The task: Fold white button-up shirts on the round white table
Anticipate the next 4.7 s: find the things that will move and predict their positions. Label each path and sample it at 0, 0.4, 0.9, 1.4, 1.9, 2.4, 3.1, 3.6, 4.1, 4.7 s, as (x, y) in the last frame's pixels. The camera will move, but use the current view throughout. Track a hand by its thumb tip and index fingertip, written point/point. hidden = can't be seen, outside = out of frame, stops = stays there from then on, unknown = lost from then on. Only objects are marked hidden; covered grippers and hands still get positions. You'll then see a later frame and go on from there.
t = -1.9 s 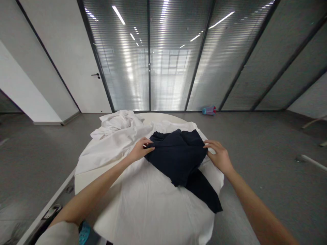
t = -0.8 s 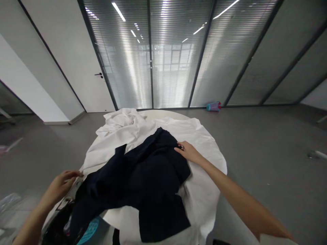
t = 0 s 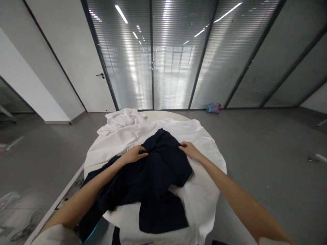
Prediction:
navy short-sleeved shirt: (152, 176) (158, 163) (156, 173) (148, 162) (136, 106) (197, 27) (166, 175) (168, 166) (168, 167) (165, 172)
left hand: (149, 154)/(145, 155) (121, 131)/(120, 131) (131, 141)/(130, 136) (162, 181)/(161, 177) (122, 111)/(92, 88) unknown
right hand: (176, 145)/(178, 145) (193, 128)/(193, 127) (198, 148)/(194, 144) (167, 126)/(165, 122) (161, 104)/(178, 75) unknown

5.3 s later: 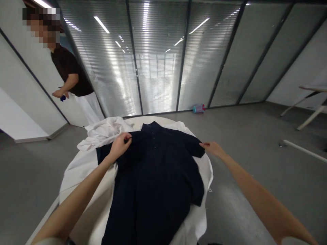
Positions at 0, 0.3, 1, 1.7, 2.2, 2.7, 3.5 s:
navy short-sleeved shirt: (154, 180) (159, 178) (164, 173) (157, 177) (158, 183) (161, 184) (167, 189)
left hand: (130, 139)/(131, 137) (161, 130)/(164, 127) (162, 127)/(164, 124) (129, 194)/(130, 191) (128, 214)/(132, 198) (127, 220)/(131, 208) outside
right hand: (199, 143)/(201, 145) (200, 146)/(201, 145) (199, 134)/(200, 132) (198, 186)/(196, 178) (220, 171)/(224, 166) (231, 218)/(218, 201) (230, 234)/(218, 214)

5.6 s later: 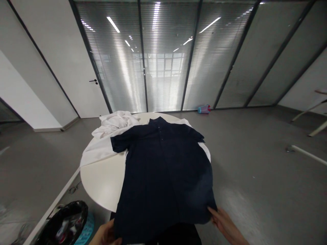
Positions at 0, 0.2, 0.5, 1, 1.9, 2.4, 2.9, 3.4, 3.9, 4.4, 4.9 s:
navy short-sleeved shirt: (165, 176) (162, 174) (162, 174) (163, 167) (170, 164) (171, 160) (170, 159) (167, 159) (165, 164) (164, 163) (166, 169)
white button-up shirt: (106, 135) (106, 135) (106, 135) (106, 135) (106, 135) (106, 135) (106, 135) (106, 135) (106, 135) (106, 135) (117, 126)
right hand: (210, 206)/(207, 205) (223, 179)/(221, 178) (204, 133)/(204, 133) (198, 125)/(199, 124) (197, 126)/(198, 126) (199, 122)/(202, 121) (197, 122)/(200, 123) (188, 123)/(189, 121) (163, 134)/(165, 131) stops

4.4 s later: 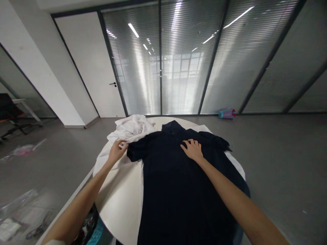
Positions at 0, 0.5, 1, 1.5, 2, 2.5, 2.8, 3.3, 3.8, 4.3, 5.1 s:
navy short-sleeved shirt: (183, 184) (185, 193) stops
white button-up shirt: (125, 135) (132, 130) (143, 137) (142, 148) (136, 138) (160, 157) (161, 155) (161, 155) (160, 163) (160, 161) (163, 163)
left hand: (127, 145)/(126, 141) (136, 120)/(138, 118) (163, 148)/(171, 145) (125, 143)/(123, 137) (109, 140)/(109, 141) (138, 168)/(137, 166) (149, 162)/(147, 150) (138, 148)/(138, 152) (139, 162)/(143, 152) (136, 160)/(129, 143) (142, 185)/(145, 170)
right hand: (182, 145)/(183, 142) (182, 145)/(184, 141) (172, 146)/(174, 131) (157, 137)/(158, 132) (161, 126)/(159, 123) unknown

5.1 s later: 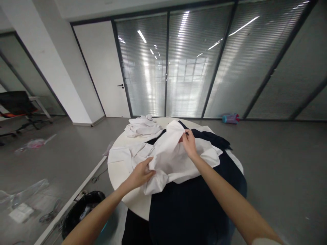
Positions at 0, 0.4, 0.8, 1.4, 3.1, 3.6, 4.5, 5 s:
white button-up shirt: (170, 157) (159, 144) (159, 152) (170, 156) (184, 167) (181, 164) (190, 166) (182, 171)
left hand: (153, 170)/(155, 159) (137, 140)/(138, 137) (145, 150)/(146, 146) (173, 182)/(181, 175) (155, 166)/(158, 163) (135, 129)/(136, 127) (187, 168)/(188, 150) (182, 153)/(180, 144)
right hand: (182, 131)/(183, 132) (175, 132)/(177, 124) (165, 140)/(175, 123) (179, 144)/(184, 138) unknown

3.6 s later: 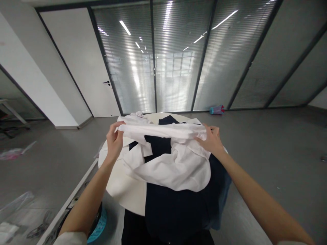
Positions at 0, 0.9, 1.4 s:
white button-up shirt: (174, 157) (182, 157) (175, 163)
left hand: (124, 127)/(125, 125) (179, 160)/(178, 142) (174, 146)/(171, 137)
right hand: (196, 137)/(204, 124) (201, 128)/(198, 128) unknown

